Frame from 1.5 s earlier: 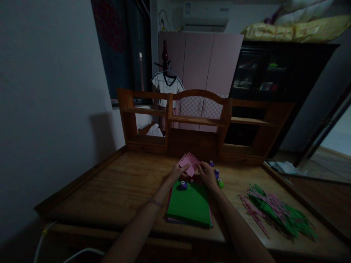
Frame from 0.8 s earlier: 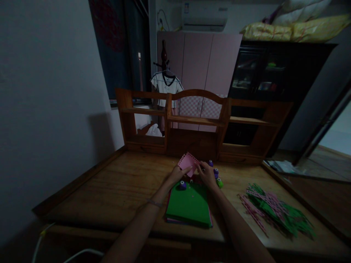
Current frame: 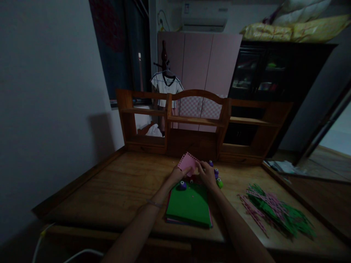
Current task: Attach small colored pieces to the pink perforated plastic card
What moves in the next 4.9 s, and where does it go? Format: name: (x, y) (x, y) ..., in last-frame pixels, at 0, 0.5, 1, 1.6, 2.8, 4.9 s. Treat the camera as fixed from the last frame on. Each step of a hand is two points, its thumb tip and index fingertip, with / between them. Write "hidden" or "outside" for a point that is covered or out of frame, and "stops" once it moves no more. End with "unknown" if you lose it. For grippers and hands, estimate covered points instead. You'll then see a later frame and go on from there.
right hand: (199, 164)/(199, 169) (227, 160)/(220, 159) (227, 159)/(222, 159) (233, 160)/(224, 160) (232, 160)/(223, 160) (230, 160)/(220, 160)

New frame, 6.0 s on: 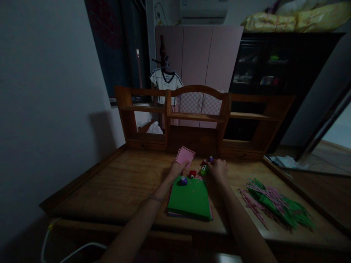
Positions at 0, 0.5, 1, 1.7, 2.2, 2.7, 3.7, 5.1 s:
small red craft punch: (204, 163) (204, 163) (202, 154) (195, 158) (196, 156) (194, 158) (193, 159) (195, 158)
right hand: (208, 162)/(212, 165) (209, 159)/(213, 161) (202, 158)/(203, 154) (195, 162)/(196, 156) stops

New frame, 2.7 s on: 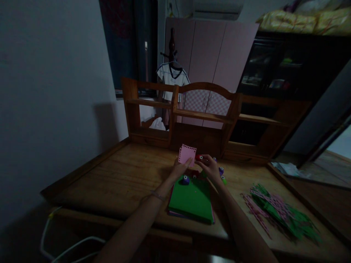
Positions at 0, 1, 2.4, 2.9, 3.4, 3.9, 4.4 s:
pink perforated card: (187, 154) (190, 156) (192, 159) stops
left hand: (192, 159)/(191, 158) (193, 159)/(194, 158) (195, 168)/(195, 162) (195, 167)/(195, 162) (197, 166)/(197, 163) stops

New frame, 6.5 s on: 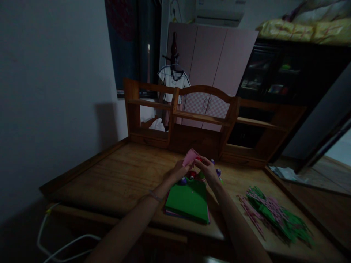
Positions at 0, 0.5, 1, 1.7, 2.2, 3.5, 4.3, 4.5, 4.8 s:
right hand: (197, 162)/(197, 158) (197, 161)/(196, 158) (196, 161)/(195, 161) (196, 164)/(195, 163) (196, 163)/(195, 161) (196, 162)/(195, 162) (202, 159)/(202, 157) (209, 157)/(207, 156) (207, 157)/(205, 157)

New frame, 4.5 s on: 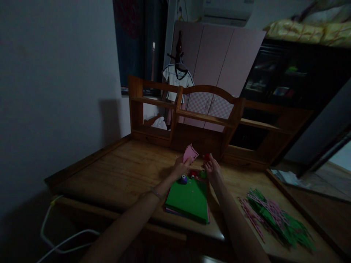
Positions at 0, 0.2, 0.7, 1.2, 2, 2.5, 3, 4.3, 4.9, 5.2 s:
small red craft punch: (207, 158) (205, 158) (197, 160) (197, 160) (197, 159) (198, 160) (197, 160) (205, 160) (199, 160) (200, 160)
left hand: (192, 158)/(192, 162) (190, 157)/(190, 163) (193, 158)/(193, 160) (192, 157)/(190, 156) (193, 158)/(192, 157) (193, 160)/(193, 162) (193, 162)/(195, 159) (197, 163)/(196, 162) (194, 162)/(195, 165) (195, 161)/(196, 163)
right hand: (211, 157)/(209, 157) (209, 157)/(207, 157) (197, 162)/(198, 159) (197, 162)/(197, 159) (198, 162)/(197, 159) (197, 163)/(197, 161) (197, 163)/(196, 162) (202, 161)/(202, 163) (199, 162)/(198, 161) (199, 162)/(197, 161)

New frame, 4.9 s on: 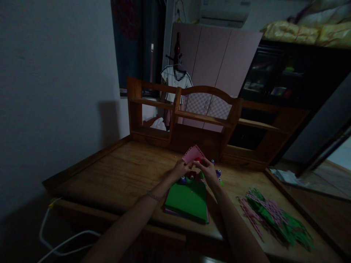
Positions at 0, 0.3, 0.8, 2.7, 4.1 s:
pink perforated card: (194, 154) (194, 155) (194, 155) (190, 155) (186, 153)
right hand: (198, 163)/(196, 162) (197, 163)/(196, 161) (198, 162)/(198, 161) (198, 161)/(198, 159) (207, 157)/(205, 157)

